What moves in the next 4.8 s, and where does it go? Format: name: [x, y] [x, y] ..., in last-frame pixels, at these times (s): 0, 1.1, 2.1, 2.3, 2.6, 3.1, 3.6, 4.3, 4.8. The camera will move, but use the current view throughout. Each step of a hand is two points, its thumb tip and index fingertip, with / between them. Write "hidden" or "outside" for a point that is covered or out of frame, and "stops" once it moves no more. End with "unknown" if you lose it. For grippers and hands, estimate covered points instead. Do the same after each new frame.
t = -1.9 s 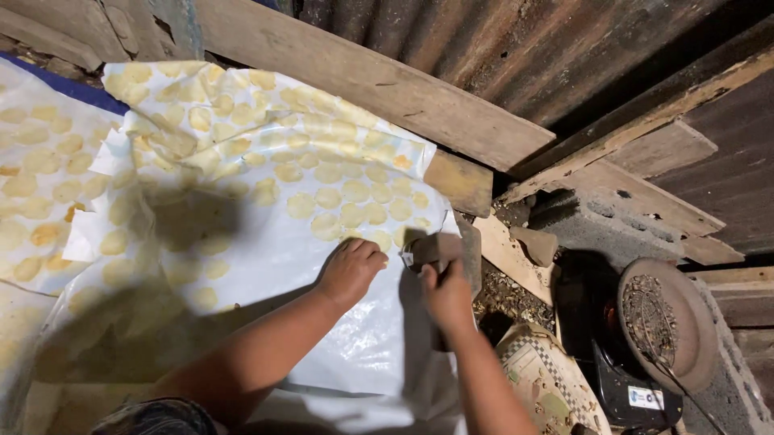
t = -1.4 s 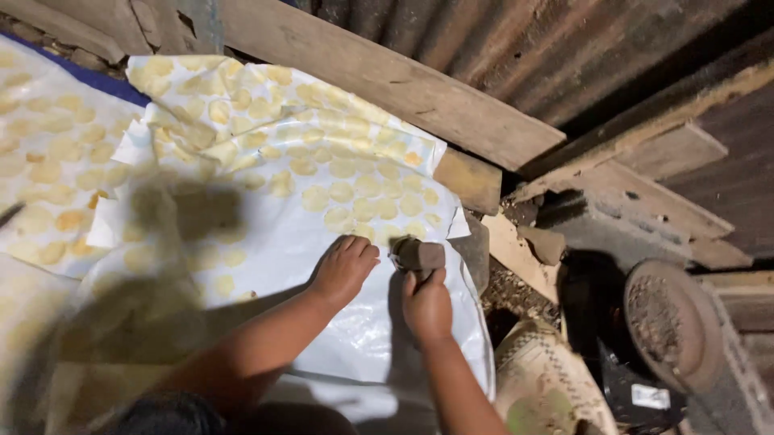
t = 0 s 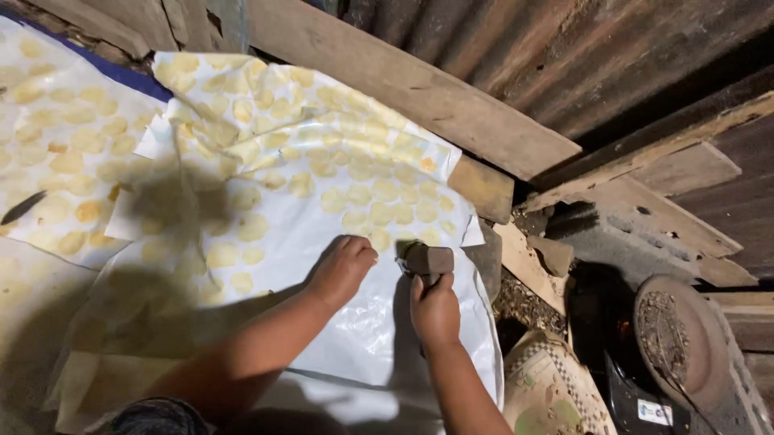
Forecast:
metal mallet with brown handle: [429, 267] [471, 250] [399, 263] [394, 272] [394, 272] [394, 272] [394, 272] [446, 268] [435, 288]
white plastic sheet with yellow chips: [308, 217] [308, 217] [308, 217] [308, 217] [293, 216] [293, 216] [289, 214] [326, 232] [314, 230]
left hand: [376, 263]/[373, 260] [367, 254]/[375, 231] [285, 218]/[297, 204] [134, 192]/[129, 173] [80, 223]/[73, 213] [101, 213]/[89, 214] [37, 121]/outside [384, 324]/[388, 286] [285, 178]/[271, 177]
right hand: [419, 278]/[438, 280] [460, 275]/[462, 261] [391, 282]/[417, 264] [458, 281]/[444, 282] [471, 200]/[477, 212] [456, 197]/[450, 200] [490, 227]/[494, 222] [431, 289]/[452, 284] [421, 310]/[450, 297]

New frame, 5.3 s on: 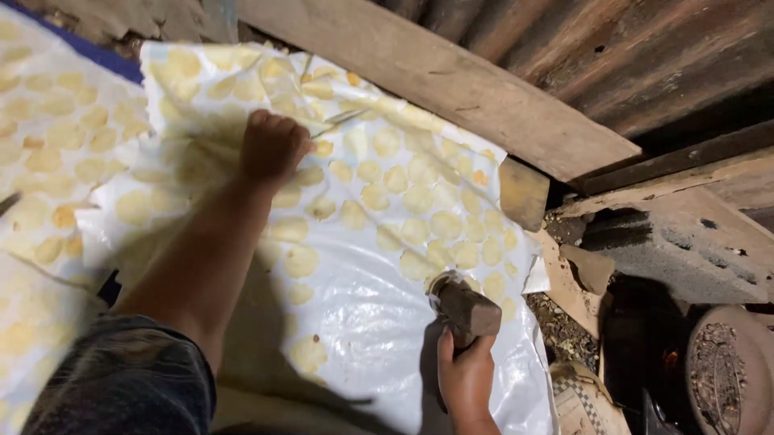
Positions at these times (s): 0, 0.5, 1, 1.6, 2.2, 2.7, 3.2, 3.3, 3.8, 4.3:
metal mallet with brown handle: [466, 317] [551, 327] stops
white plastic sheet with yellow chips: [333, 224] [327, 224] [328, 222] [348, 214] stops
wire spider strainer: [721, 381] [721, 381] [721, 381] [721, 381] [721, 381] [721, 381] [721, 381] [724, 365] [772, 389] outside
left hand: [311, 145]/[301, 141] [149, 174]/[138, 187] [98, 128]/[92, 125] [379, 280]/[356, 222] [305, 329]/[324, 274] [272, 370]/[297, 339] outside outside outside outside/[592, 431]
right hand: [446, 338]/[477, 325] [516, 210]/[522, 214] [547, 170]/[550, 166] [440, 350]/[472, 326] [530, 380]/[530, 371] outside outside outside outside outside

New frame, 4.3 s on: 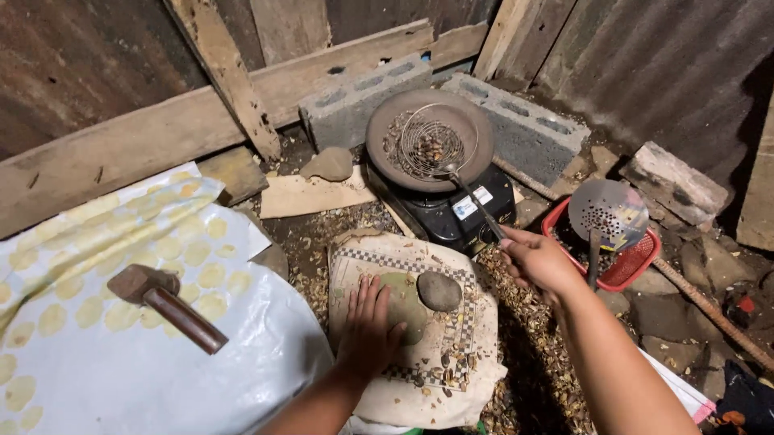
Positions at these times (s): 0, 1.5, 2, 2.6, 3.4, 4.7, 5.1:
wire spider strainer: [433, 150] [673, 305] stops
perforated metal skimmer with wooden handle: [605, 225] [611, 202] [460, 136] [440, 157] [437, 140] [416, 151] [416, 151]
round grey stone: [439, 291] [439, 291] [439, 291] [439, 291] [439, 291] [416, 300] [400, 312]
left hand: [403, 329]/[387, 291] [396, 329]/[397, 305] [403, 330]/[397, 308] [403, 332]/[397, 306] [397, 328]/[398, 306] [397, 314]/[396, 304] [398, 310]/[398, 303]
right hand: [507, 248]/[498, 234] [586, 285]/[584, 280] [495, 206]/[498, 197] [489, 208]/[487, 207] [483, 218]/[485, 209] [424, 309]/[434, 292] [413, 330]/[419, 305]

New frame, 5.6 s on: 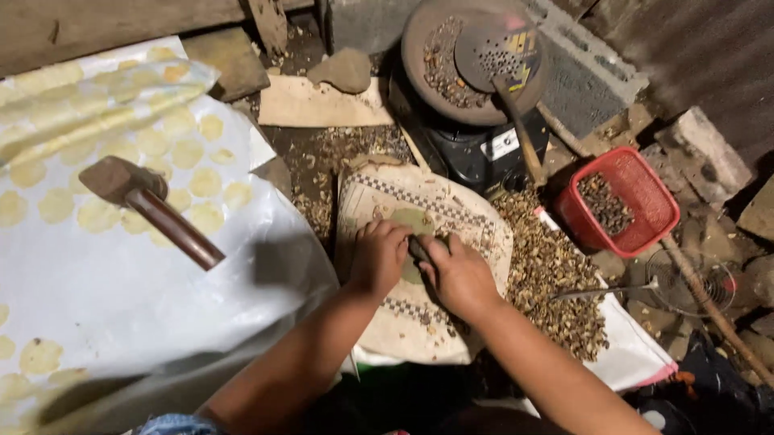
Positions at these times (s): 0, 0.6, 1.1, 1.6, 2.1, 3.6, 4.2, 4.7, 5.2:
round grey stone: [421, 249] [436, 256] [439, 237] [454, 228] [436, 235] [431, 234] [426, 227] [428, 246] [431, 234]
left hand: [406, 246]/[413, 233] [417, 254]/[416, 246] [405, 248]/[405, 237] [408, 250]/[404, 236] [412, 254]/[409, 250] [404, 242]/[405, 233] [399, 245]/[404, 236] stops
right hand: [425, 261]/[429, 235] [437, 272]/[444, 243] [434, 251]/[444, 231] [451, 241]/[458, 223] [437, 248]/[442, 225] [433, 256]/[438, 229] [425, 246]/[431, 221] [431, 263]/[433, 235] [431, 244]/[436, 222]

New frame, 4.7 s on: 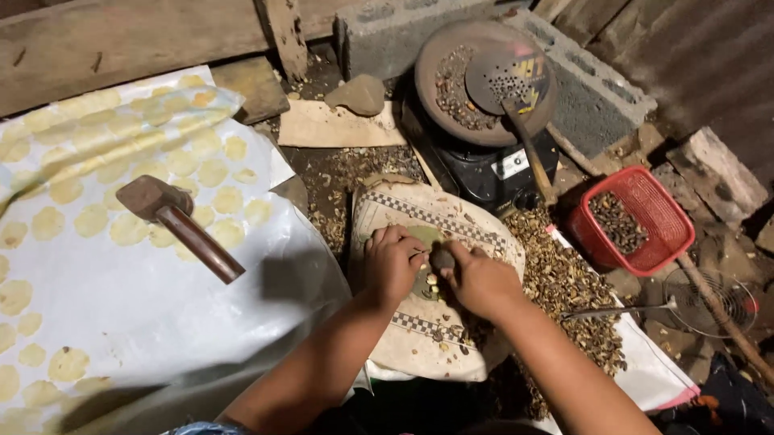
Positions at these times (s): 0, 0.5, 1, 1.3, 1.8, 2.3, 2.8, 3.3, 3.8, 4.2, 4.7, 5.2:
round grey stone: [443, 257] [447, 246] [443, 258] [430, 253] [433, 246] [427, 247] [425, 248] [419, 247] [434, 254] [470, 248] [466, 239] [450, 244]
left hand: [425, 261]/[421, 251] [420, 262]/[416, 249] [421, 259]/[414, 253] [411, 258]/[413, 250] [413, 253]/[412, 247] [406, 252]/[409, 245] [403, 256]/[407, 248] [401, 249]/[403, 241] [407, 257]/[414, 249] [436, 290]/[431, 290] [411, 249]/[414, 241] [405, 260]/[410, 249]
right hand: [445, 275]/[448, 247] [445, 256]/[451, 234] [447, 276]/[448, 246] [431, 272]/[429, 246] [438, 264]/[436, 240] [429, 259]/[430, 230] [433, 269]/[428, 248] [426, 262]/[426, 235] [443, 266]/[439, 244] [467, 266]/[474, 242] [459, 256]/[466, 230] [449, 265]/[453, 241]

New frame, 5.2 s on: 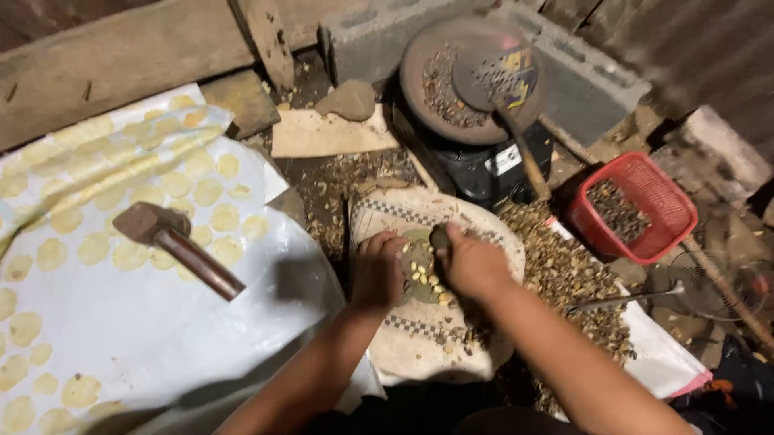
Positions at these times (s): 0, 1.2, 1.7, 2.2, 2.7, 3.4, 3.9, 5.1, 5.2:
round grey stone: [441, 239] [490, 267] stops
handful of pale shelled kernels: [427, 280] [427, 280] [427, 280] [427, 280] [427, 280] [427, 280] [410, 259] [407, 306] [412, 304]
left hand: [400, 257]/[405, 246] [429, 402]/[428, 401] [416, 324]/[420, 322] [417, 287]/[418, 288] [396, 317]/[389, 311] [398, 324]/[395, 321] [394, 251]/[396, 246] [391, 258]/[403, 264] [400, 260]/[409, 263]
right hand: [445, 260]/[449, 236] [438, 276]/[441, 273] [481, 260]/[477, 261] [479, 280]/[474, 273] [428, 300]/[430, 294] [402, 286]/[396, 269] [427, 263]/[422, 261] [418, 276]/[396, 259] [421, 277]/[397, 265]

